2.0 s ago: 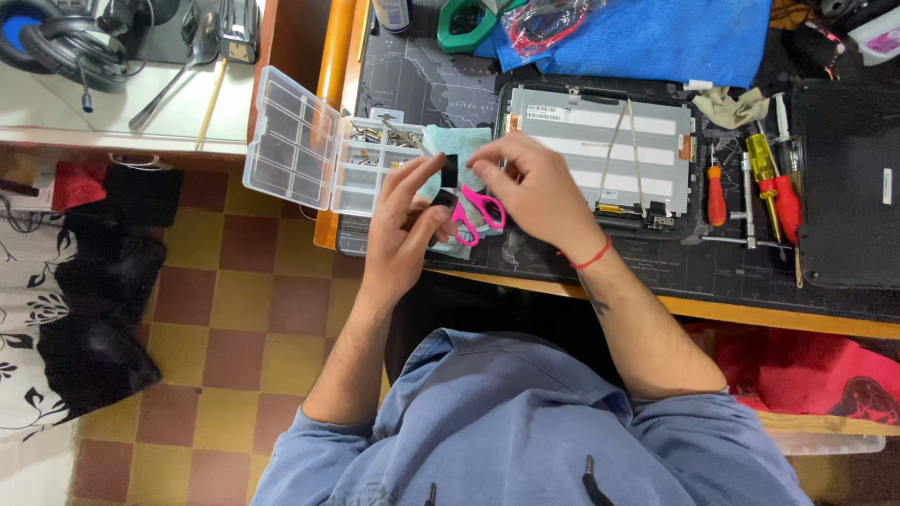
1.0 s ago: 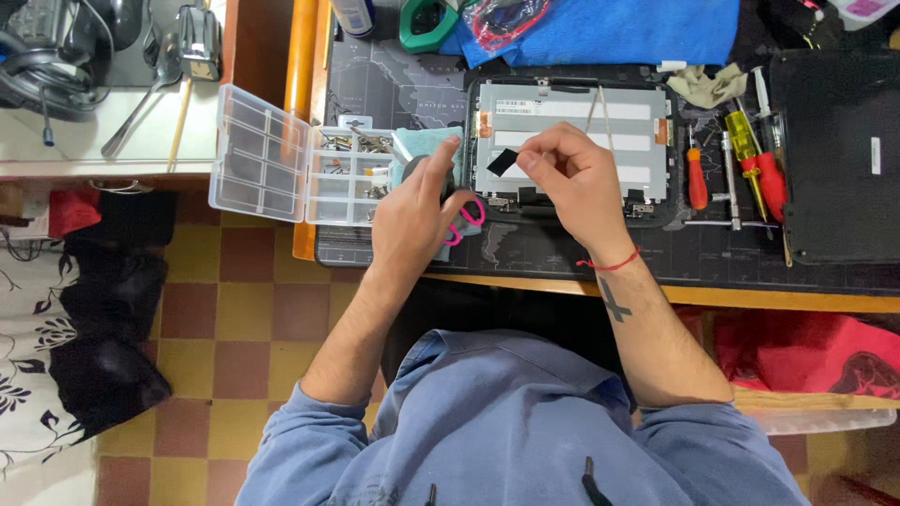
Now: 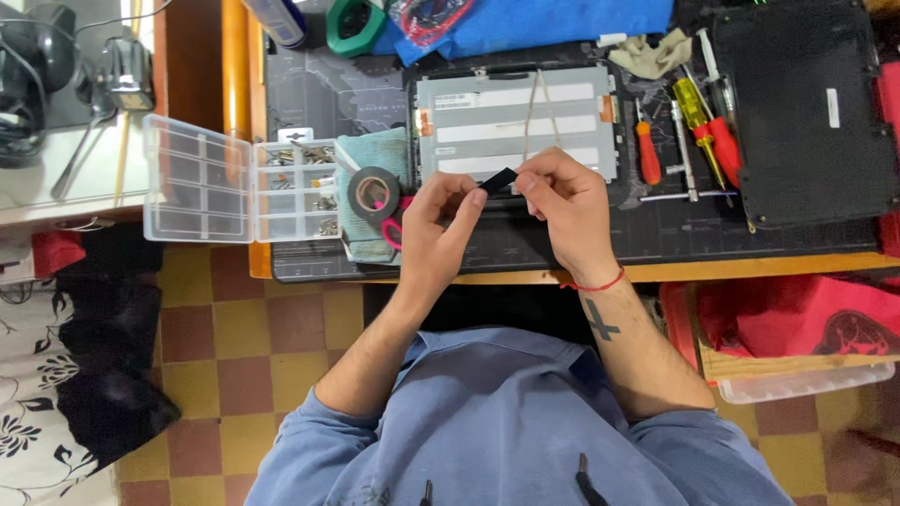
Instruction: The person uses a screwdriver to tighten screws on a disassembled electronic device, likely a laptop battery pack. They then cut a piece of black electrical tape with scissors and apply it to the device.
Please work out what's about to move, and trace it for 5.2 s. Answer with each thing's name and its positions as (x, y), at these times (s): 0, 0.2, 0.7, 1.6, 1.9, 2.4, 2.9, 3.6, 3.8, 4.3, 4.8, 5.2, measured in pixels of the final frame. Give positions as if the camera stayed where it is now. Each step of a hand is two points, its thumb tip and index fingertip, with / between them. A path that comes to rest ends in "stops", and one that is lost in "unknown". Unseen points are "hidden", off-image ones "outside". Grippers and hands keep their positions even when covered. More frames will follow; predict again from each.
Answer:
piece of black electrical tape: (498, 181) (528, 180) (594, 182) (625, 171) (618, 180) (594, 187) (607, 184) (605, 191) (606, 191) (644, 173) (608, 186) (603, 189)
left hand: (477, 191)/(478, 190) (506, 183)/(505, 191) (586, 178)/(583, 183) (590, 189)/(596, 189) (576, 174)/(582, 170) (560, 183)/(565, 179) (578, 187)/(570, 185) (597, 200)/(599, 188) (598, 199)/(598, 189) (588, 193)/(588, 176) (584, 189)/(587, 180) (591, 192)/(598, 186)
right hand: (518, 172)/(517, 171) (552, 172)/(556, 171) (609, 176)/(614, 178) (647, 163)/(643, 169) (638, 173)/(637, 180) (614, 184)/(614, 190) (628, 180)/(626, 185) (617, 183)/(619, 187) (619, 181)/(621, 187) (661, 157)/(657, 166) (626, 180)/(628, 184) (619, 183)/(619, 188)

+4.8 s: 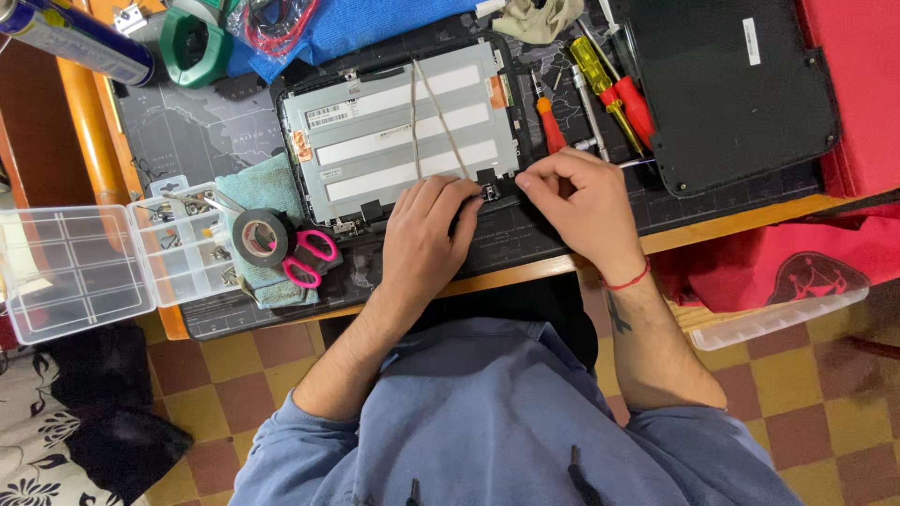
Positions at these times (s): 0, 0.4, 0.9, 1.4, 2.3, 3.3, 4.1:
left hand: (477, 197)/(477, 189) (484, 200)/(489, 193) (478, 198)/(485, 182) (484, 204)/(496, 194) (497, 210)/(503, 189) stops

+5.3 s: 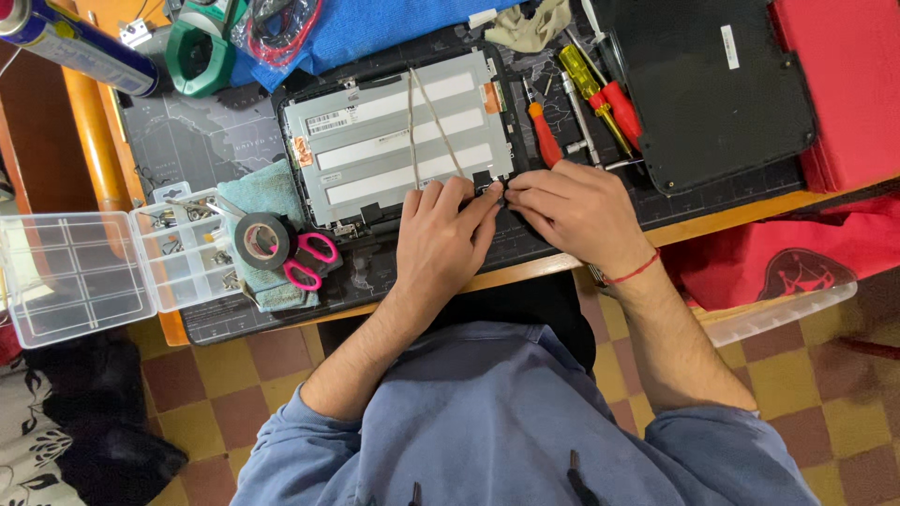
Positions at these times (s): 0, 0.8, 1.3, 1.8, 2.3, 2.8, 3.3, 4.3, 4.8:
right hand: (512, 194)/(514, 202) (529, 179)/(526, 183) (524, 188)/(519, 197) (520, 192)/(510, 198) (516, 196)/(509, 196) (516, 195)/(510, 200) (520, 189)/(512, 195) (518, 187)/(522, 193) (516, 188)/(521, 193)

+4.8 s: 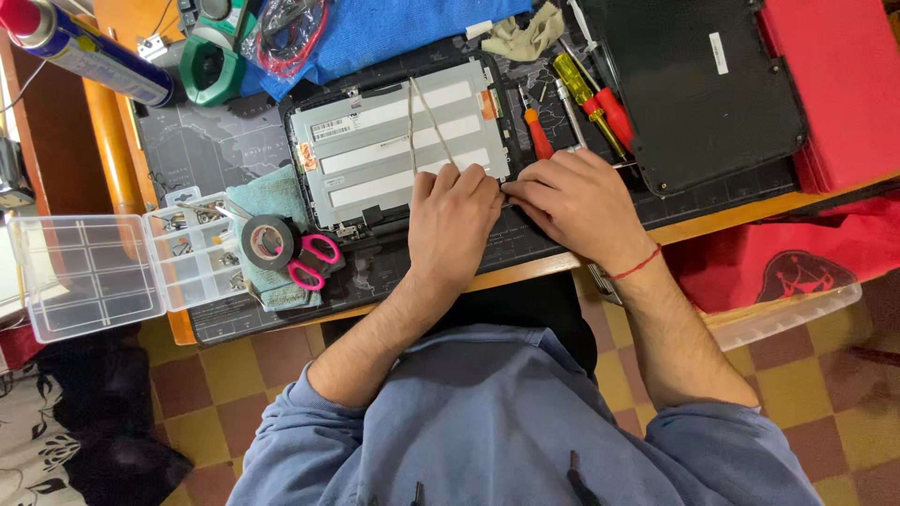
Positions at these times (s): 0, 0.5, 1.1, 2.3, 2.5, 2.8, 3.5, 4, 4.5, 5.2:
left hand: (498, 193)/(484, 198) (496, 194)/(481, 199) (489, 195)/(483, 200) (487, 198)/(486, 197) (484, 200)/(486, 195) (483, 201)/(486, 194) (490, 197)/(487, 189) (483, 202)/(480, 198) stops

